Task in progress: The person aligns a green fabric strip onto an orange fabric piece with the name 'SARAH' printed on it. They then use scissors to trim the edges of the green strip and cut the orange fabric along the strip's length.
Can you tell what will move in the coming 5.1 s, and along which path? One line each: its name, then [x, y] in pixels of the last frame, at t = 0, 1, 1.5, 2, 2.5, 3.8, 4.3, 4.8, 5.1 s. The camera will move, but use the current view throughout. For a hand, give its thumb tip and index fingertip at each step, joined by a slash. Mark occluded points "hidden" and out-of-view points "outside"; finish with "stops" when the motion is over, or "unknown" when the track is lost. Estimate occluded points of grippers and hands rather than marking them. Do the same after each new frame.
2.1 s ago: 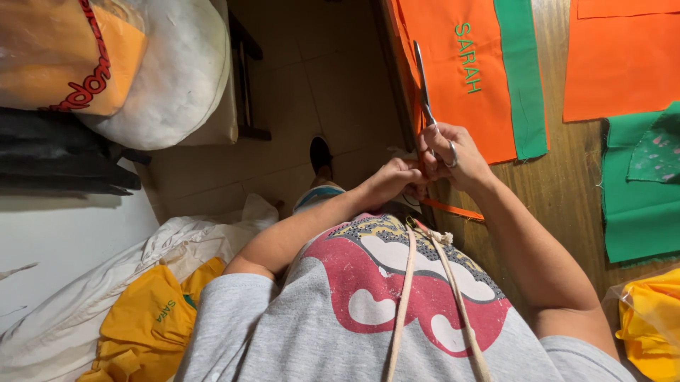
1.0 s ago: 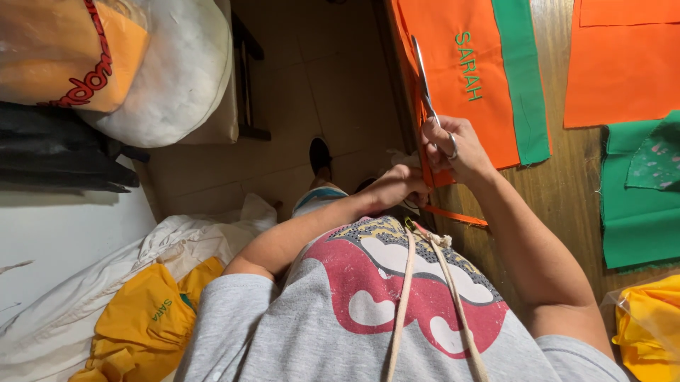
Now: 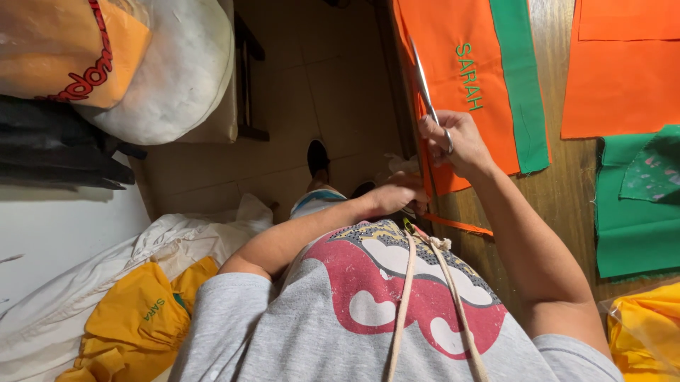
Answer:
metal scissors: [426, 98] [418, 90] [420, 109] [501, 83] [522, 121] [592, 283] [517, 236] [418, 195] [396, 136]
orange SARAH fabric with green border: [474, 84] [474, 84] [474, 84] [469, 81] [494, 89] [496, 83] [465, 46] [478, 7] outside
thin orange fabric trimming: [421, 149] [417, 146] [391, 120] [401, 88] [412, 55] hidden hidden hidden [467, 40]
left hand: [429, 208]/[423, 215] [421, 202]/[424, 218] [422, 190]/[411, 195] [458, 129]/[442, 71] [413, 70]/[408, 56] [471, 96]/[510, 55] [446, 81]/[483, 66] unknown
right hand: [420, 114]/[426, 137] [406, 104]/[419, 125] [421, 141]/[440, 163] [480, 113]/[500, 89] [485, 156]/[506, 145] [544, 279]/[565, 293] [473, 230]/[473, 235] [398, 209]/[386, 210] [375, 160]/[361, 167]

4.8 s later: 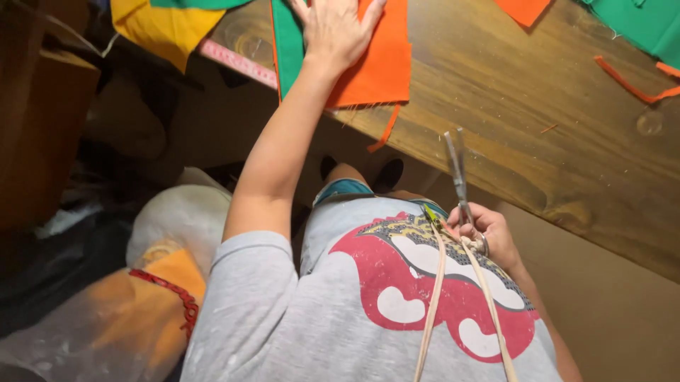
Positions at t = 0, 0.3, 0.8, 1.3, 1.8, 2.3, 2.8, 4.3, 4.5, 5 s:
metal scissors: [461, 191] [398, 173] [383, 184] [374, 168] [373, 153] [374, 161] [378, 139] [384, 132] stops
orange SARAH fabric with green border: [354, 35] [341, 16] stops
thin orange fabric trimming: hidden [382, 109] [366, 19] stops
right hand: [458, 221]/[450, 223] [406, 214]/[399, 217] [365, 211]/[366, 214] [356, 197]/[354, 195] [353, 175]/[355, 192] [349, 183]/[358, 198] [353, 163]/[360, 178] [356, 154]/[360, 169] [361, 143]/[361, 160] [358, 147]/[361, 164]

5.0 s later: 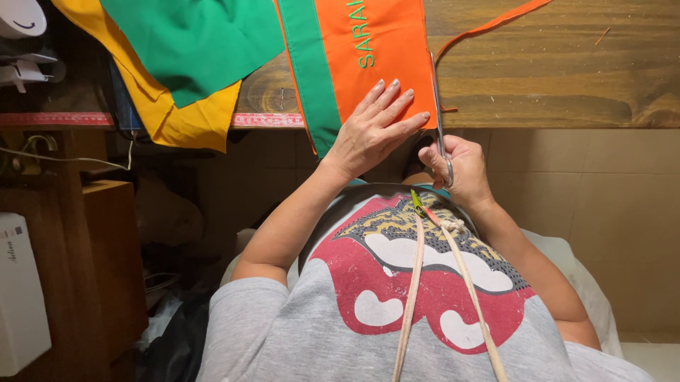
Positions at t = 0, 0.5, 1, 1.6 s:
metal scissors: [439, 117] [437, 104] [468, 102] [603, 138]
thin orange fabric trimming: [489, 27] [489, 27] [539, 11] outside
left hand: [418, 130]/[429, 116] [419, 133]/[430, 119] [416, 136]/[421, 120] [494, 61]/[498, 58]
right hand: [420, 148]/[428, 162] [419, 136]/[426, 152] [448, 136]/[451, 152] [555, 172]/[575, 174]

